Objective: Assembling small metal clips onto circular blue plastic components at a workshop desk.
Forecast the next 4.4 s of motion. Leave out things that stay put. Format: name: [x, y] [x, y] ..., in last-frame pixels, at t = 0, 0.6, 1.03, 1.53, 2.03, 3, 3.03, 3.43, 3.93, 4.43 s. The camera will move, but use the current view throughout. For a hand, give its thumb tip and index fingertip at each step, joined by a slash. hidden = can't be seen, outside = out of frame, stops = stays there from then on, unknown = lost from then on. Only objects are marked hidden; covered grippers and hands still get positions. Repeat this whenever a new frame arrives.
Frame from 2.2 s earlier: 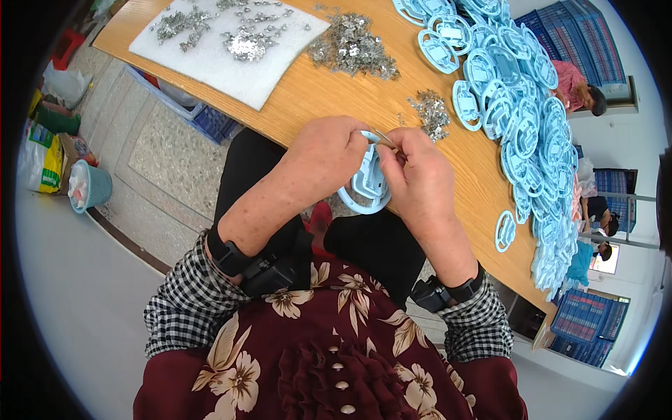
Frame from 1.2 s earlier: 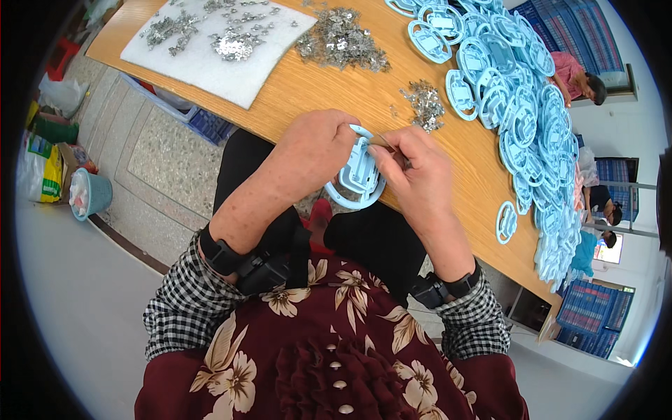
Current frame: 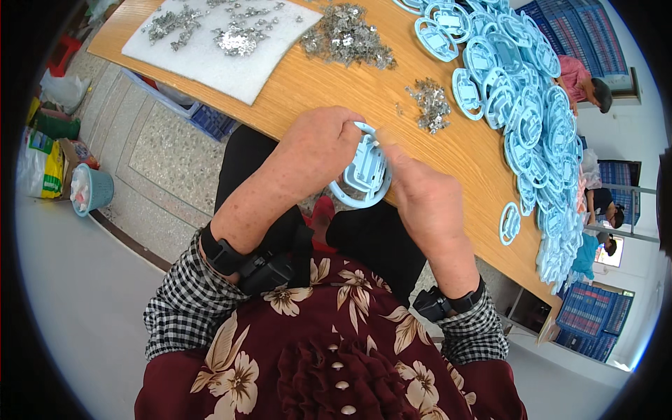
light blue plastic wheel: [360, 166] [359, 166] [361, 166] [362, 166] [395, 194] [365, 167] [368, 166] [391, 161] [405, 165] [463, 195]
thin metal pick tool: hidden hidden hidden [426, 138] [428, 146] [455, 156] [457, 158] [408, 220] [462, 192] hidden
left hand: [349, 124]/[355, 125] [349, 125]/[353, 124] [351, 124]/[357, 123] [350, 125]/[362, 126] [378, 164]/[394, 142] [390, 144]/[412, 148] [389, 147]/[414, 150] [404, 148]/[415, 139] [403, 131]/[440, 163] [463, 177]/[459, 177]
right hand: [397, 169]/[390, 141] [401, 175]/[387, 147] [404, 168]/[390, 146] [414, 155]/[416, 141] [434, 165]/[410, 165] [436, 162]/[414, 155] [438, 164]/[416, 156] [379, 218]/[410, 183] [458, 192]/[459, 176] [516, 218]/[508, 207]

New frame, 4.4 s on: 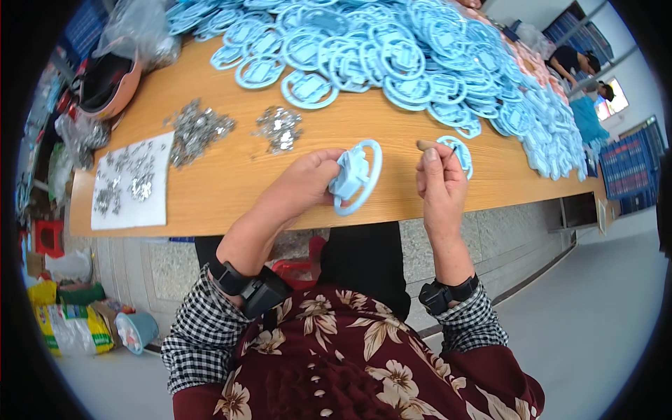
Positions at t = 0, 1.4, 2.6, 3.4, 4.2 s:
light blue plastic wheel: [356, 176] [420, 168] stops
light blue plastic wheel: [310, 89] [310, 89] [263, 59] [233, 212] [234, 218]
thin metal pick tool: hidden [484, 166] hidden [262, 143] [261, 151]
left hand: [342, 161]/[352, 161] [417, 166]/[412, 133] [253, 62]/[253, 59] [220, 188]/[232, 176] [222, 186]/[235, 184]
right hand: [428, 155]/[417, 150] [471, 172]/[474, 165] [454, 171]/[444, 160] [257, 150]/[264, 142] [256, 162]/[259, 155]

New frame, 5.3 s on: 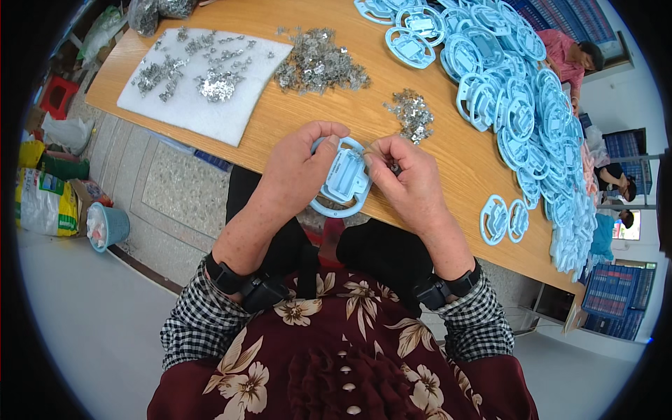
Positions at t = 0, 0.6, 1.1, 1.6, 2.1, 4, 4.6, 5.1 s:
thin metal pick tool: [380, 156] [362, 187] [363, 188] [393, 168] [382, 143] hidden hidden hidden
left hand: [333, 139]/[340, 138] [342, 142]/[341, 137] [331, 142]/[341, 137] [335, 140]/[343, 137] [351, 152]/[345, 143] [335, 140]/[344, 138] stops
right hand: [369, 163]/[375, 159] [377, 187]/[366, 163] [376, 197]/[362, 171] [384, 175]/[379, 160] [367, 166]/[374, 165] [381, 183]/[375, 170] [377, 182]/[371, 169] [389, 191]/[379, 173]

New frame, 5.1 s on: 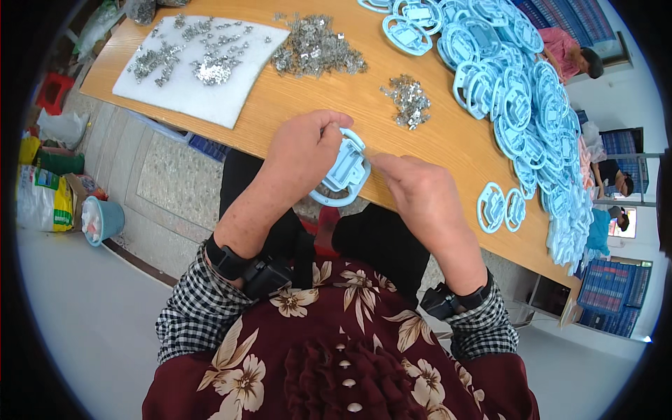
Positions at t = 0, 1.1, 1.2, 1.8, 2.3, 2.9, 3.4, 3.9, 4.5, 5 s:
light blue plastic wheel: [339, 167] [346, 164] [348, 165] [379, 178] [292, 185] [294, 190] [300, 175] [321, 175] [338, 152] [345, 155]
thin metal pick tool: hidden [398, 171] [400, 171] [409, 172] [357, 120] [306, 76] [344, 88] [368, 96] [419, 109] [377, 132]
small metal clip: hidden hidden hidden hidden hidden [294, 78] [309, 103] [337, 125] [399, 130] hidden
left hand: [333, 123]/[340, 123] [359, 155]/[373, 137] [358, 147]/[376, 136] [368, 160]/[367, 120] [288, 164]/[288, 148] [288, 149]/[300, 154] [284, 118]/[297, 124] [326, 126]/[327, 135] [316, 124]/[332, 112] [328, 142]/[332, 118]
right hand: [386, 174]/[376, 156] [383, 173]/[378, 147] [379, 180]/[375, 147] [410, 190]/[401, 187] [306, 73]/[306, 64] [308, 85]/[309, 73] [314, 104]/[328, 102] [348, 123]/[351, 130] [404, 132]/[404, 140] [379, 146]/[387, 142]

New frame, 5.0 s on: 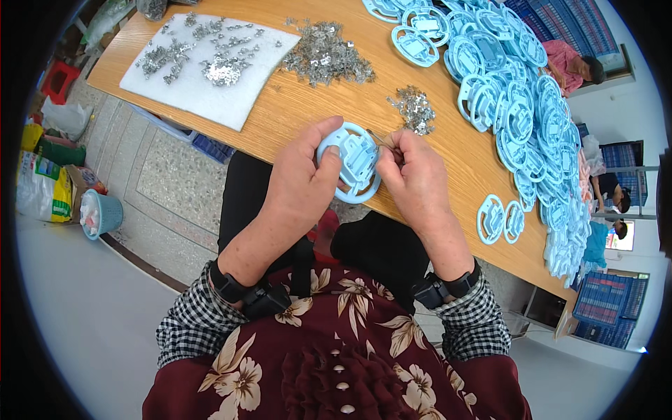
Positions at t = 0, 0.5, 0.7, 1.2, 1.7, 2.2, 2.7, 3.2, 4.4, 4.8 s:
light blue plastic wheel: [350, 163] [352, 167] [350, 166] [356, 184] [333, 178] [353, 193] [287, 191] [263, 182] [358, 180] [356, 185]
thin metal pick tool: [382, 142] [375, 139] [393, 145] [416, 154] [415, 144] [413, 134] [252, 67] [282, 70] [416, 162] [386, 156]
small metal clip: hidden hidden hidden hidden hidden hidden [240, 80] [267, 104] [384, 162] hidden
left hand: [334, 150]/[338, 125] [339, 154]/[344, 131] [337, 154]/[340, 133] [352, 166]/[359, 115] [340, 155]/[361, 159] [335, 159]/[352, 151] [278, 174]/[286, 147] [248, 134]/[267, 136] [346, 146]/[361, 140] [347, 150]/[357, 144]
right hand: [384, 155]/[391, 152] [382, 155]/[390, 153] [387, 153]/[392, 141] [393, 160]/[377, 166] [368, 176]/[374, 147] [371, 153]/[372, 144] [251, 81]/[255, 70] [269, 101]/[281, 101] [397, 162]/[398, 170] [373, 166]/[385, 167]

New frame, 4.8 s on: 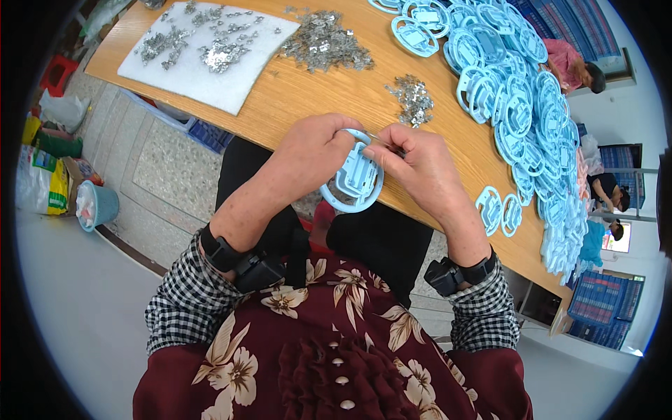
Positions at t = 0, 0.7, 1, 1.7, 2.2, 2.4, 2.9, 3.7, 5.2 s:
light blue plastic wheel: [352, 171] [353, 170] [354, 171] [353, 170] [353, 171] [354, 171] [355, 172] [364, 181] [340, 164]
thin metal pick tool: [382, 142] [361, 140] [373, 156] [368, 170] [385, 152] [386, 141] [390, 142] [397, 143] [420, 144]
left hand: [343, 135]/[353, 130] [349, 135]/[356, 137] [349, 133]/[355, 133] [346, 134]/[356, 135] [345, 133]/[354, 133] [345, 133]/[353, 134] [345, 134]/[355, 135] [351, 141]/[366, 138] [348, 142]/[387, 141]
right hand: [369, 151]/[382, 154] [368, 149]/[377, 148] [378, 169]/[372, 149] [384, 179]/[367, 148] [372, 152]/[379, 146] [393, 158]/[392, 144] [393, 175]/[379, 153] [400, 157]/[391, 158] [419, 159]/[392, 153]

